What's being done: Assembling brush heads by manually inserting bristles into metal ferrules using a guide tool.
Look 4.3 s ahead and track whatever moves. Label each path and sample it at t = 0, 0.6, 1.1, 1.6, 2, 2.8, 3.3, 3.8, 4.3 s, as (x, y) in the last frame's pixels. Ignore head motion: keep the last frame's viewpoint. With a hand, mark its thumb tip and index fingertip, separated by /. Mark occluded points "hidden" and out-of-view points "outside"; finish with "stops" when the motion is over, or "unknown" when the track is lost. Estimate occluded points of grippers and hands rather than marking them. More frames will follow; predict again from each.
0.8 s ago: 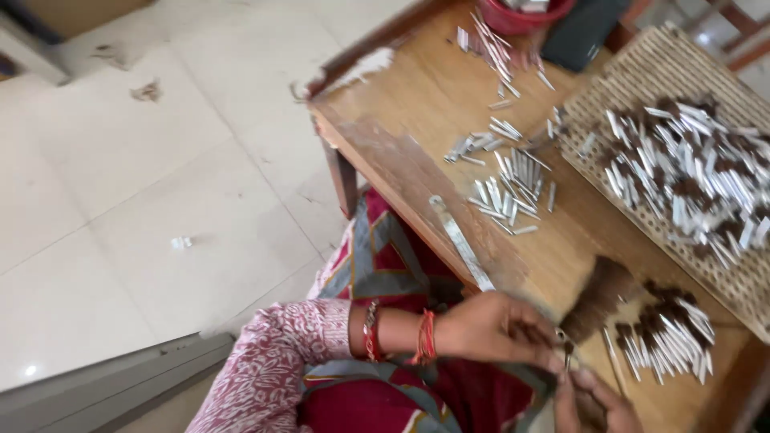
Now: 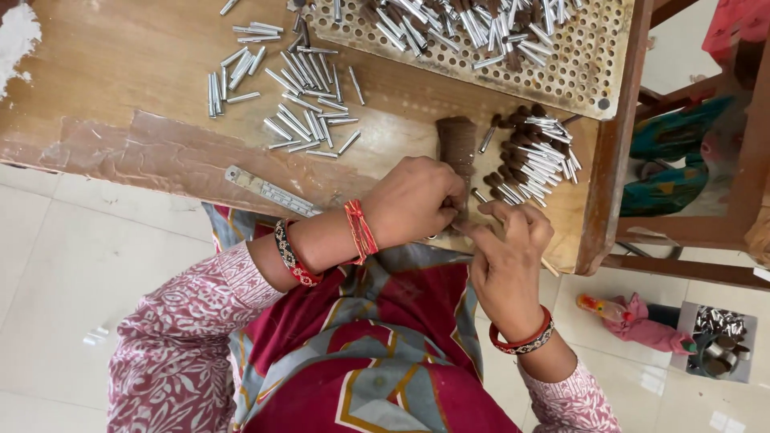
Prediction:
small tuft of brown bristles: (461, 224) (460, 225) (446, 237) (447, 244) (436, 270) (443, 276) (453, 245) (451, 245) hidden
left hand: (450, 213)/(453, 206) (448, 211)/(454, 200) (455, 198)/(455, 189) (403, 229)/(390, 216) (427, 280)/(425, 262) (431, 273)/(428, 275) (426, 246)/(431, 228) (417, 250)/(431, 234) (412, 255)/(422, 210)
right hand: (488, 247)/(459, 225) (467, 238)/(463, 228) (460, 250)/(458, 239) (464, 262)/(453, 241) (448, 280)/(446, 266) (454, 282)/(454, 271) (462, 244)/(462, 234) (444, 253)/(449, 224) (438, 264)/(442, 229)

